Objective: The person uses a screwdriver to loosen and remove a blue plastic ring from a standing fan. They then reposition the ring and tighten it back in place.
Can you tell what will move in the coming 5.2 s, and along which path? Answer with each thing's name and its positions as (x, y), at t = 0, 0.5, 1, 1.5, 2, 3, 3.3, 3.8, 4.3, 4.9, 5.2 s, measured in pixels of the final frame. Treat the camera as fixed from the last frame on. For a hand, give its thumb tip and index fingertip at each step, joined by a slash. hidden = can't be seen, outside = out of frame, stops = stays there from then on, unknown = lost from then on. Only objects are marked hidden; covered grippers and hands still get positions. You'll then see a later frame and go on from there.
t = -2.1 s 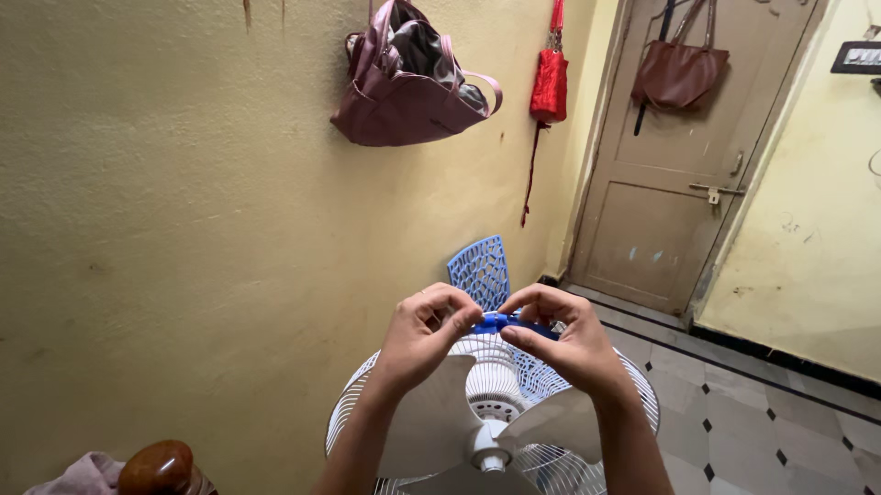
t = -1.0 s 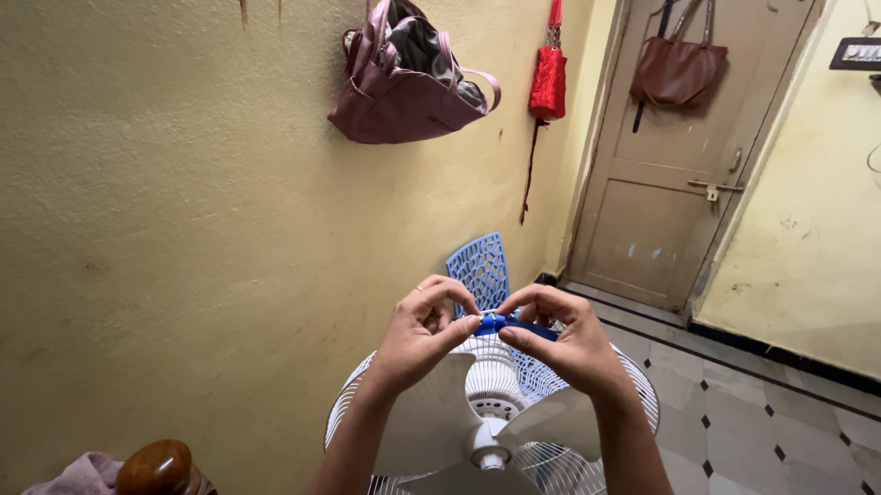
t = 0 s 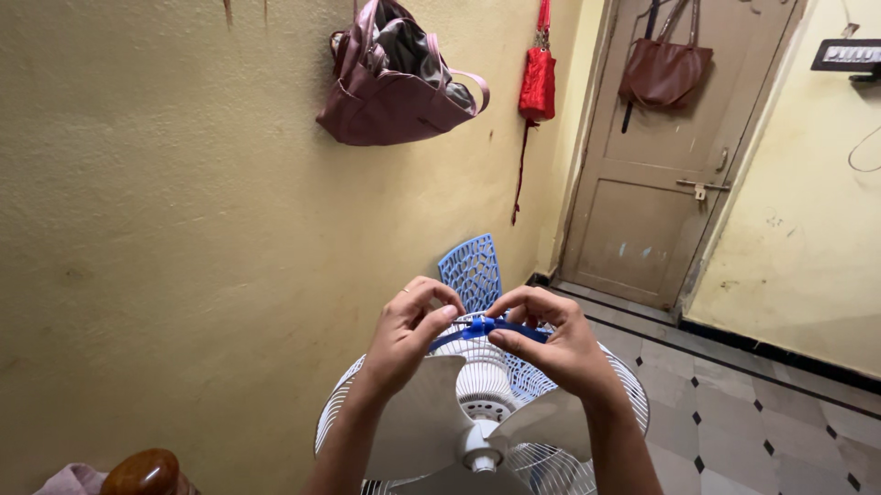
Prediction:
blue plastic fan ring: (483, 326) (483, 325) (482, 328) (481, 327) (483, 327) (481, 328) (478, 326) (476, 330) (482, 328) (505, 323) (505, 325)
long thin metal screw: (464, 320) (466, 318) (465, 321) (461, 321) (465, 322) (461, 322) (459, 321) (456, 327) (469, 322) (489, 317) (490, 317)
left hand: (454, 310)/(457, 310) (464, 326)/(460, 321) (463, 334)/(459, 323) (461, 335)/(457, 318) (462, 332)/(460, 322) (452, 311)/(454, 315) (452, 314)/(454, 315) (447, 317)/(446, 319) (461, 328)/(461, 321) (487, 328)/(486, 311) (485, 326)/(486, 320)
right hand: (490, 340)/(492, 320) (491, 341)/(493, 321) (490, 342)/(493, 322) (491, 342)/(497, 322) (492, 342)/(497, 324) (489, 341)/(496, 324) (487, 340)/(494, 324) (483, 342)/(490, 326) (496, 339)/(496, 324) (516, 332)/(518, 317) (517, 338)/(519, 321)

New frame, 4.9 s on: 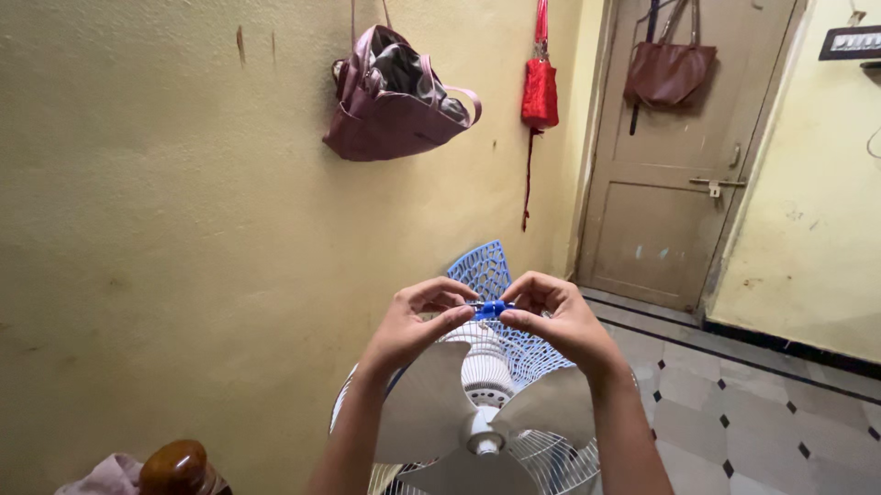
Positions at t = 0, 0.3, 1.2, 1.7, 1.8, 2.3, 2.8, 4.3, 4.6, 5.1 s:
left hand: (472, 313)/(473, 299) (473, 313)/(475, 308) (467, 312)/(464, 303) (461, 304)/(461, 305) (458, 300)/(458, 298) (454, 304)/(456, 302) (462, 320)/(460, 303) (453, 303)/(452, 303) (453, 300)/(456, 305) (458, 318)/(455, 301)
right hand: (500, 317)/(503, 304) (501, 322)/(504, 307) (492, 327)/(496, 312) stops

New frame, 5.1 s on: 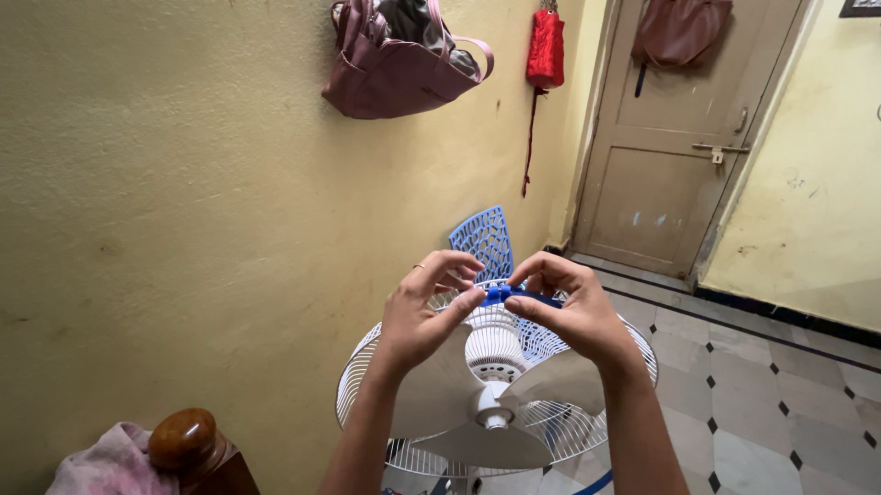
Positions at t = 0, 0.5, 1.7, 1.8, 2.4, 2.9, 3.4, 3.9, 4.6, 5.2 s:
left hand: (476, 293)/(471, 274) (478, 291)/(477, 286) (467, 275)/(471, 281) (470, 285)/(471, 276) (471, 284)/(470, 281) (466, 284)/(466, 277) (474, 289)/(471, 286) (467, 279)/(466, 282) (464, 272)/(468, 276) (475, 294)/(470, 283)

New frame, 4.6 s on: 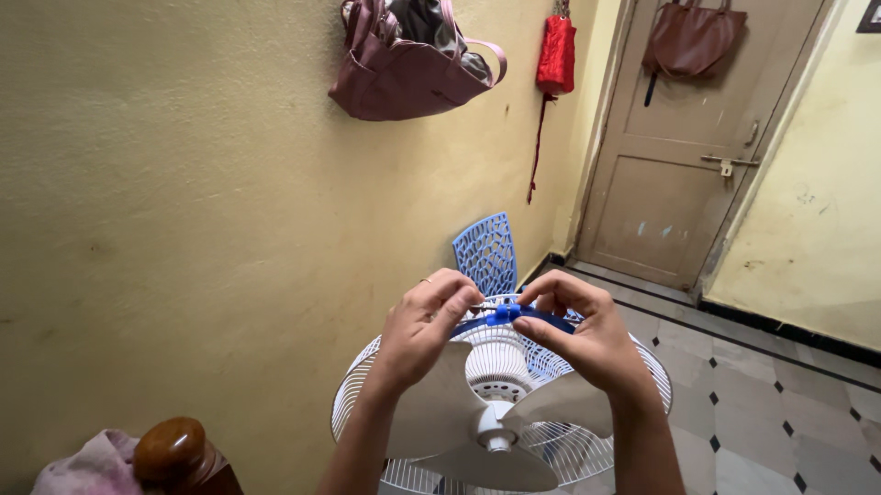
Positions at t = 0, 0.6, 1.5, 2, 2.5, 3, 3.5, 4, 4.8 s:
left hand: (475, 290)/(477, 293) (486, 314)/(480, 301) (484, 312)/(474, 291) (483, 314)/(476, 297) (473, 293)/(477, 297) (473, 301)/(471, 292) (484, 313)/(478, 296) (476, 297)/(476, 296) (473, 291)/(477, 295)

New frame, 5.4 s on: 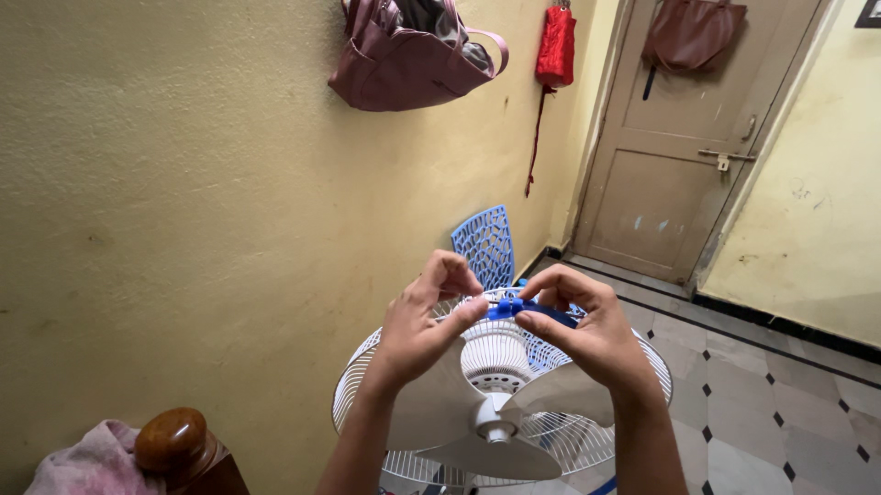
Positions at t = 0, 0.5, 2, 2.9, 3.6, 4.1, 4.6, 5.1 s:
left hand: (481, 299)/(468, 280) (485, 306)/(470, 287) (473, 291)/(465, 280) (474, 301)/(469, 285) (466, 288)/(463, 281) (463, 289)/(463, 282) (472, 299)/(463, 275) (473, 303)/(470, 292)

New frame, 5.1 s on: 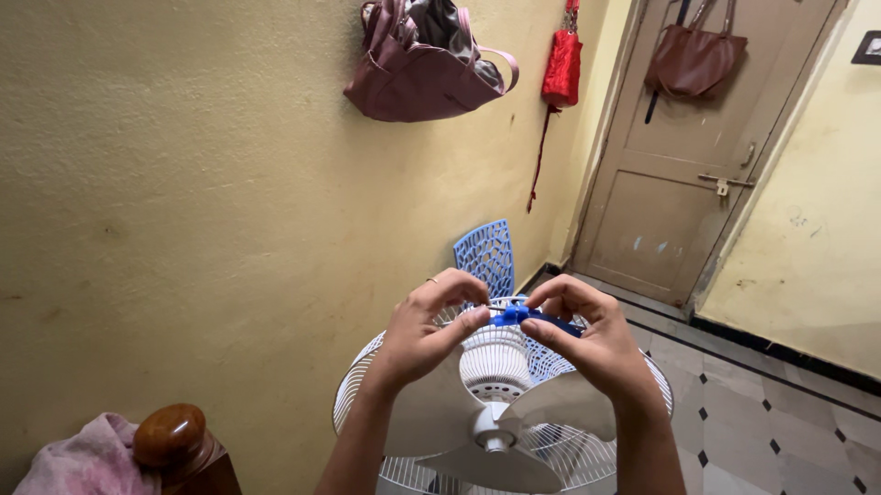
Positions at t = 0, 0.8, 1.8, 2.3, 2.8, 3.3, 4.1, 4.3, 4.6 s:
left hand: (484, 312)/(480, 302) (484, 313)/(481, 295) (479, 301)/(479, 305) (474, 290)/(476, 298) (474, 302)/(472, 283) (473, 308)/(473, 282) (470, 299)/(475, 290) (483, 314)/(477, 291) (470, 304)/(476, 294)

